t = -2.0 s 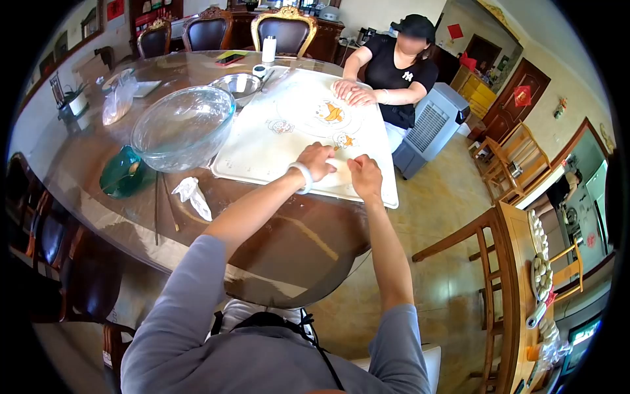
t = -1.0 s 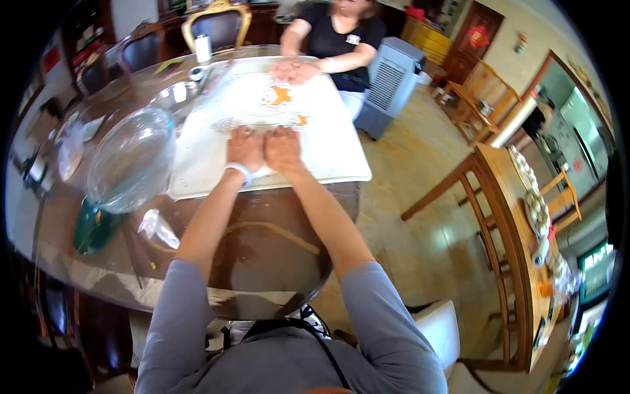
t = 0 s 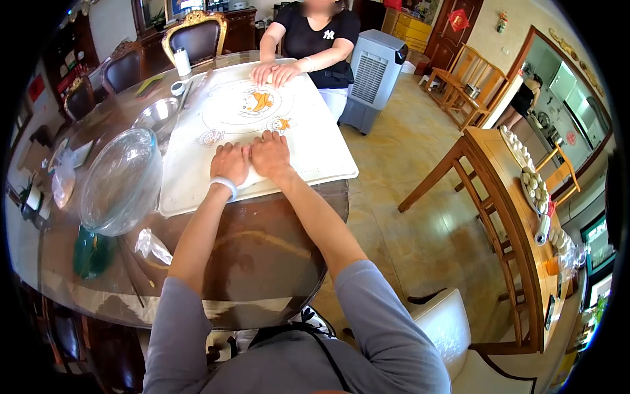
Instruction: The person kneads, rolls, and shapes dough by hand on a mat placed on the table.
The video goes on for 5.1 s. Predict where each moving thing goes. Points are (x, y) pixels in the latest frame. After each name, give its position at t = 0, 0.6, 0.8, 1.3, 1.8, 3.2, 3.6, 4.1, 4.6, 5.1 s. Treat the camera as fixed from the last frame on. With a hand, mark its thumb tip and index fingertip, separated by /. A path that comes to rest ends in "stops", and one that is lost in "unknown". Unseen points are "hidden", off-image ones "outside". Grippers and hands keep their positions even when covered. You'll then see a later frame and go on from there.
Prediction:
log of white dough: (250, 170) (246, 162) (246, 180) (247, 183) (249, 182) (234, 183) (232, 167) (232, 186) (232, 174) (233, 168)
left hand: (247, 147)/(240, 154) (237, 175)/(235, 154) (244, 177)/(239, 166) (247, 154)/(243, 166) (247, 156)/(243, 155) (261, 163)/(247, 166) (258, 143)/(242, 149) (251, 165)/(241, 168) (251, 155)/(234, 159) (252, 145)/(239, 152)
right hand: (252, 148)/(258, 146) (255, 169)/(257, 151) (256, 192)/(253, 168) (250, 167)/(251, 163) (259, 168)/(258, 165) (276, 170)/(274, 154) (274, 171)/(270, 158) (273, 174)/(270, 161) (275, 169)/(269, 158) (271, 171)/(263, 160)

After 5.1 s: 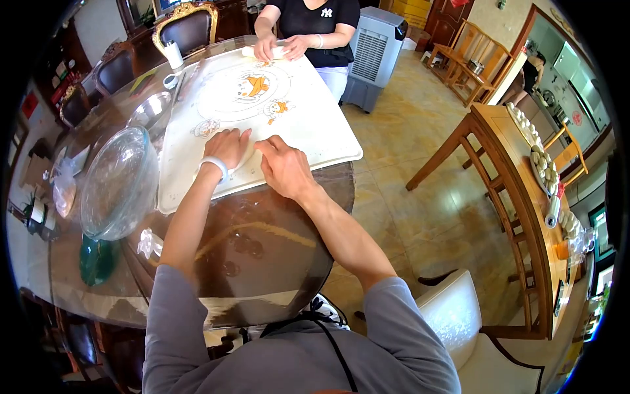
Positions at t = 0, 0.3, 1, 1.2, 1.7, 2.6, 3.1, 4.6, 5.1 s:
log of white dough: (229, 158) (230, 163) (231, 164) (241, 160) (220, 143) (245, 148) (253, 150) (245, 136) (246, 135)
left hand: (248, 132)/(236, 141) (249, 135)/(235, 143) (255, 137)/(243, 148) (252, 136)/(241, 142) (183, 121)/(202, 116) (249, 127)/(242, 124) (242, 122)/(230, 119) (247, 109)/(243, 113) (250, 114)/(245, 119)
right hand: (268, 158)/(259, 147) (273, 157)/(267, 145) (271, 156)/(262, 142) (275, 158)/(269, 145) (234, 178)/(241, 140) (241, 178)/(245, 155) (261, 163)/(266, 144) (261, 158)/(268, 145) (266, 162)/(276, 144)

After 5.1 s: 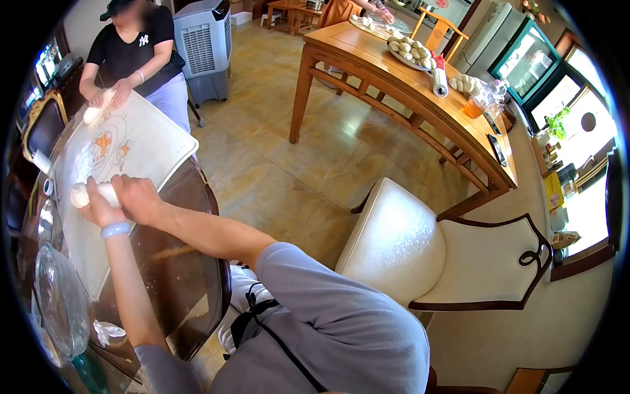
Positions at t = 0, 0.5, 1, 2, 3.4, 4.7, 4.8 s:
log of white dough: (99, 195) (101, 177) (96, 197) (107, 184) (98, 207) (102, 210) (103, 209)
left hand: (94, 177)/(94, 183) (107, 164)/(92, 151) (86, 172)/(89, 179) (101, 175)/(84, 167) (91, 186)/(94, 189) (96, 193)/(99, 205) (96, 192)/(97, 201)
right hand: (124, 205)/(121, 187) (112, 211)/(111, 189) (110, 222)/(107, 197) (110, 201)/(114, 181) (127, 206)/(121, 193) (117, 200)/(101, 174) (119, 198)/(103, 176)

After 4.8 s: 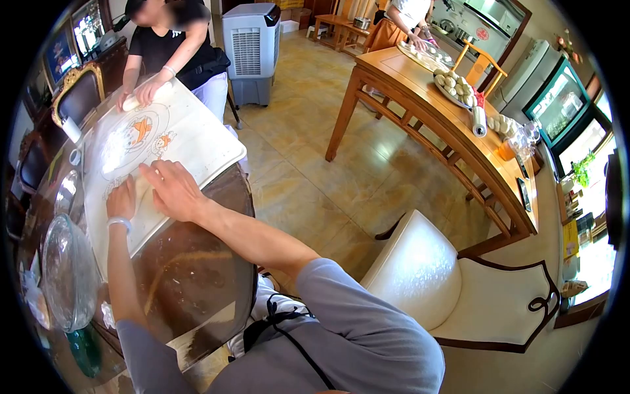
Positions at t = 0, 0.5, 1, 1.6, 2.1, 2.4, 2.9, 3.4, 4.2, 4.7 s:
log of white dough: (136, 197) (143, 210) (139, 206) (140, 207) (141, 214) (138, 214) (144, 205) (139, 216) (139, 212) (142, 203)
left hand: (130, 177)/(129, 186) (139, 194)/(137, 203) (135, 180)/(133, 190) (142, 183)/(138, 195) (141, 197)/(137, 196) (148, 196)/(139, 195) (143, 186)/(138, 178) (157, 211)/(143, 195) (160, 222)/(138, 197) (153, 202)/(140, 196)

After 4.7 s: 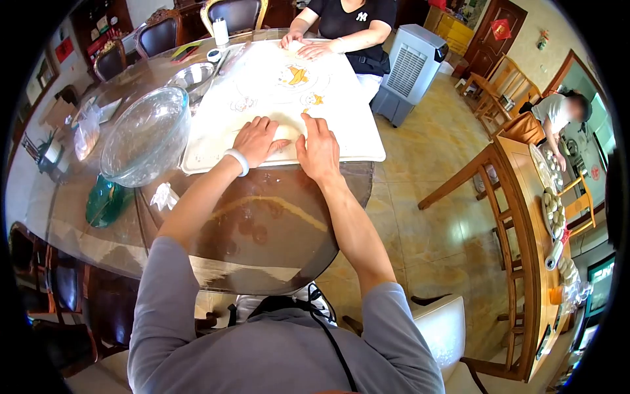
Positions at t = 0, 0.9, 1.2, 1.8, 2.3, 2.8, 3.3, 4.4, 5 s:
log of white dough: (273, 135) (266, 126) (229, 161) (236, 182) (261, 163) (255, 157) (251, 158) (248, 162) (249, 164)
left hand: (284, 141)/(274, 128) (263, 117)/(263, 128) (215, 125)/(244, 139) (248, 185)/(251, 172) (262, 183)/(268, 172) (250, 171)/(246, 161) (240, 167)/(263, 168) (255, 181)/(236, 164) (255, 184)/(240, 171)

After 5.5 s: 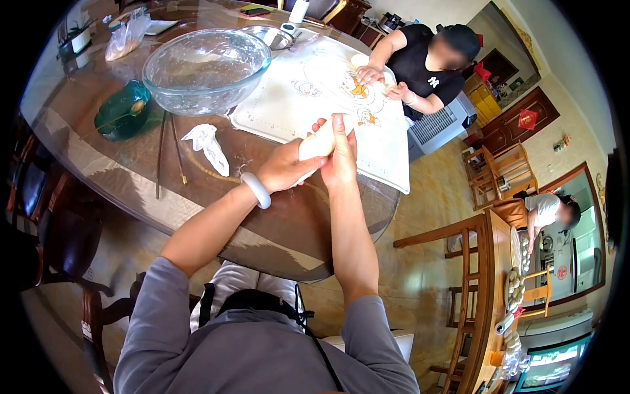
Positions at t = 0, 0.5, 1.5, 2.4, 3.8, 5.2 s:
log of white dough: (320, 145) (317, 159) (312, 146) (326, 137) (340, 112) (318, 133)
left hand: (327, 159)/(319, 158) (329, 162)/(323, 170) (325, 158)/(315, 143) (325, 174)/(312, 154) (331, 199)/(319, 189) (330, 198)/(319, 190)
right hand: (337, 114)/(333, 117) (352, 119)/(337, 121) (331, 117)/(318, 122) (326, 127)/(341, 114) (329, 96)/(341, 94) (317, 141)/(329, 122)

